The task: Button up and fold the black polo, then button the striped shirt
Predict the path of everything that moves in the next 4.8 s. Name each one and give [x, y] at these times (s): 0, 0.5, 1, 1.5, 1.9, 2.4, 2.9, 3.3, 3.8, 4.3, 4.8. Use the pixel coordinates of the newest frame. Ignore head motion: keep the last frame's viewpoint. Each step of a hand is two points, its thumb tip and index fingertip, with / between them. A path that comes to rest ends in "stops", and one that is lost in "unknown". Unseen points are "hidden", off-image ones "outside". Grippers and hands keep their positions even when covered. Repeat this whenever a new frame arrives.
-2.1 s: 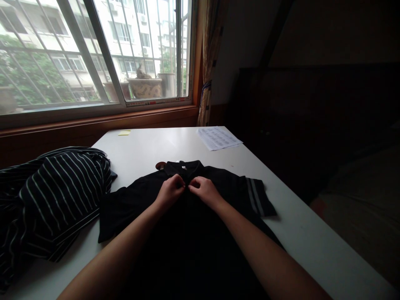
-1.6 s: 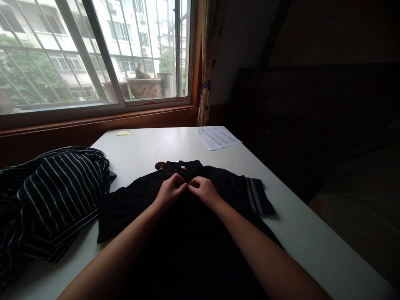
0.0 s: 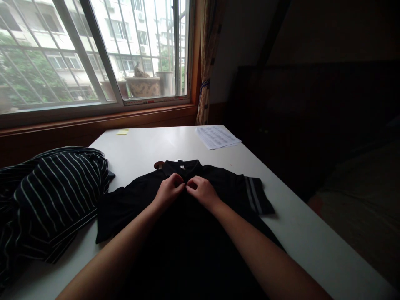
left hand: [183, 184]/[183, 183] [182, 185]/[183, 183] [182, 185]/[182, 182] [182, 185]/[181, 183] [182, 185]/[181, 183] [182, 185]/[181, 184] [185, 186]/[183, 182] [183, 187]/[183, 182] [180, 186]/[181, 182] [178, 184]/[180, 176] [179, 184]/[177, 171]
right hand: [188, 187]/[189, 188] [188, 187]/[188, 188] [188, 187]/[188, 188] [188, 186]/[188, 187] [188, 186]/[188, 187] [188, 185]/[188, 186] [189, 184]/[189, 185] [189, 184]/[189, 186] [191, 182]/[190, 184] [196, 181]/[193, 177] [193, 183]/[186, 171]

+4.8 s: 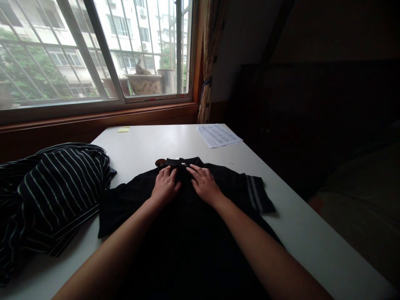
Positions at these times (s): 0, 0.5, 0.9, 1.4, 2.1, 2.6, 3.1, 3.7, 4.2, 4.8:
left hand: [179, 181]/[178, 169] [181, 184]/[186, 173] [180, 181]/[185, 172] [177, 179]/[179, 163] [182, 180]/[183, 167] [181, 182]/[183, 171] [177, 176]/[182, 169] [179, 179]/[182, 174] stops
right hand: [194, 181]/[187, 168] [199, 177]/[196, 176] [200, 177]/[196, 176] [197, 176]/[192, 174] [198, 179]/[193, 176] [195, 178]/[194, 178] [197, 177]/[195, 173] stops

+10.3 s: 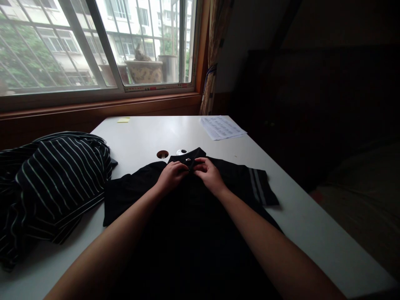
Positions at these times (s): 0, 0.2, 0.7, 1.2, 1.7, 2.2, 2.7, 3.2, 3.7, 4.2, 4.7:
right hand: [195, 172]/[196, 161] [195, 172]/[195, 161] [194, 171]/[196, 161] [194, 171]/[194, 162] [194, 171]/[196, 159] [193, 171]/[195, 161] [192, 171]/[193, 163] [193, 169]/[193, 165] [192, 170]/[191, 169] stops

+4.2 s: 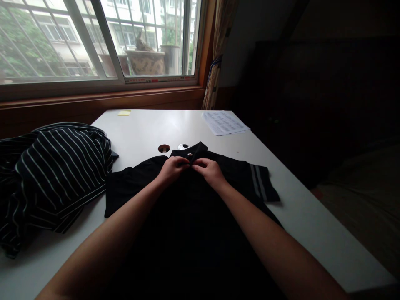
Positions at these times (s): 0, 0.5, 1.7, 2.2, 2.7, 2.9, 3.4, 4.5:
left hand: [188, 166]/[189, 163] [190, 165]/[191, 164] [187, 159]/[188, 164] [188, 160]/[189, 163] [190, 164]/[190, 161] [188, 164]/[189, 160] [187, 163]/[183, 159] [189, 160]/[183, 160]

